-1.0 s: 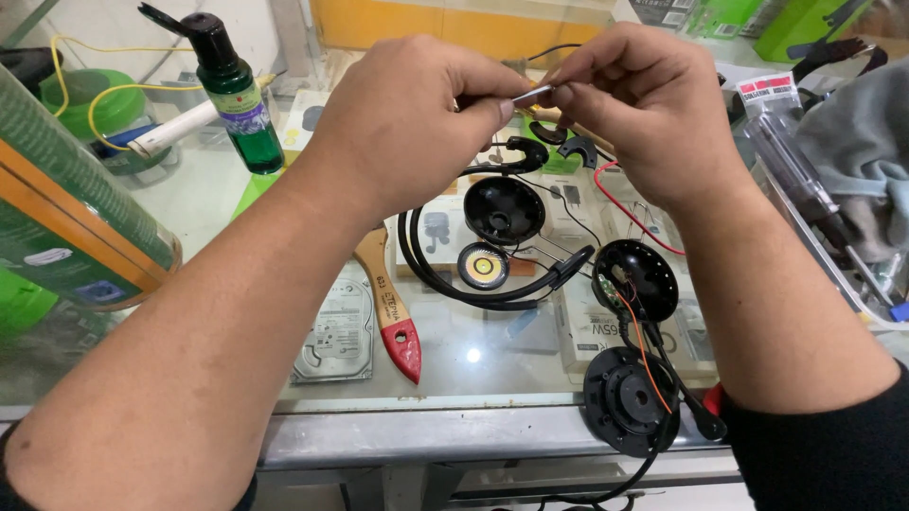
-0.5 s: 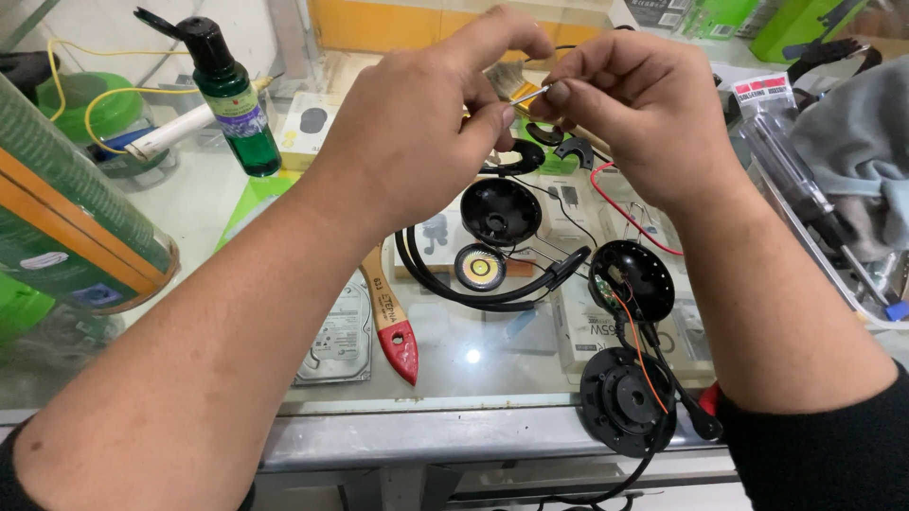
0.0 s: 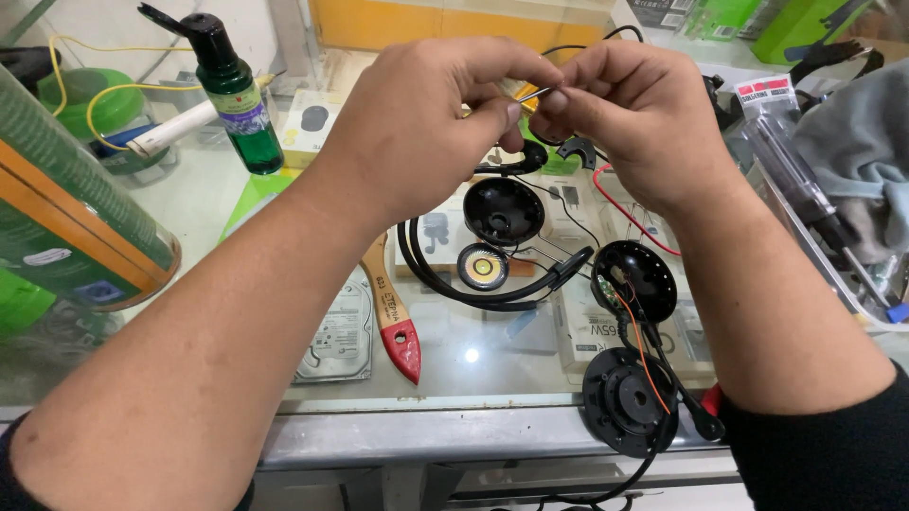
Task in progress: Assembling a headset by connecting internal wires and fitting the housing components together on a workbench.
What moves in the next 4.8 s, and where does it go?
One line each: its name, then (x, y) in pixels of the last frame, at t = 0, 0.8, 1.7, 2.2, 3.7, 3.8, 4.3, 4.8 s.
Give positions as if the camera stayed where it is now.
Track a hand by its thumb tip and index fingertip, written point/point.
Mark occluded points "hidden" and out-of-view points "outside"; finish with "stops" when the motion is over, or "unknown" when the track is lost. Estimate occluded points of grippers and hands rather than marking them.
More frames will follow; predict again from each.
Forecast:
thin metal pin: (534, 95) (485, 131) (460, 136) (458, 133) hidden hidden hidden hidden
black headset headband with wired earcup: (452, 291) (453, 295) (419, 286) (420, 296) (424, 308) stops
left hand: (492, 108)/(557, 88) (452, 153)/(497, 126) (420, 143)/(474, 134) (428, 144)/(468, 120) (404, 179)/(462, 143) (401, 178)/(449, 171) (398, 179)/(444, 171) (401, 178)/(448, 164)
right hand: (548, 103)/(548, 95) (522, 158)/(527, 142) (514, 161)/(505, 151) (510, 164)/(501, 154) (501, 171)/(486, 151) (499, 166)/(485, 149) (494, 162)/(482, 154) (495, 158)/(476, 151)

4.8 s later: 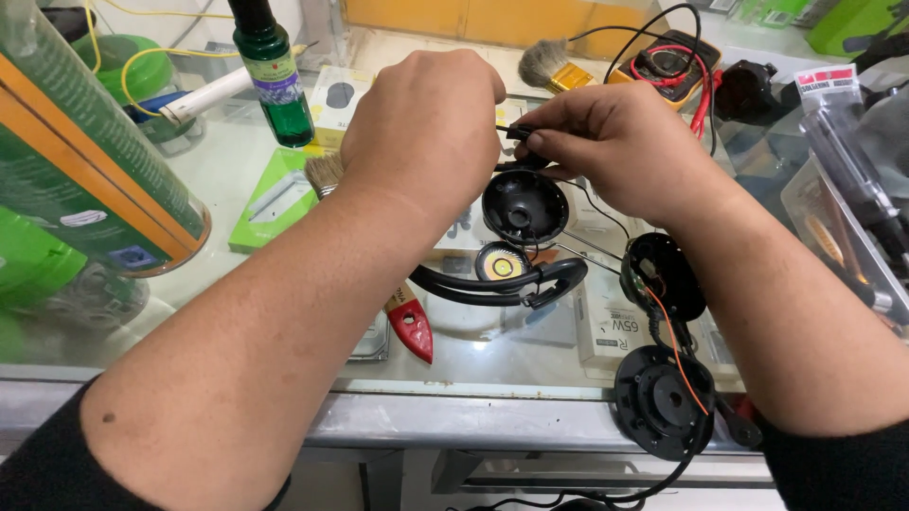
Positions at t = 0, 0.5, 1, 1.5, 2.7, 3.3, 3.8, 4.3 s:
black headset headband with wired earcup: (457, 288) (460, 289) (465, 298) (489, 306) (474, 282) (466, 238) (455, 239) (455, 240)
left hand: (436, 155)/(485, 143) (435, 167)/(473, 159) (436, 164)/(479, 149) (462, 197)/(525, 176) (457, 175)/(507, 185) (438, 145)/(524, 128) (463, 115)/(526, 91) (459, 114)/(521, 87)
right hand: (534, 139)/(514, 131) (537, 135)/(516, 137) (538, 138)/(517, 140) (537, 140)/(515, 148) (535, 142)/(518, 157) (538, 125)/(527, 100) (542, 118)/(528, 92) (540, 120)/(534, 92)

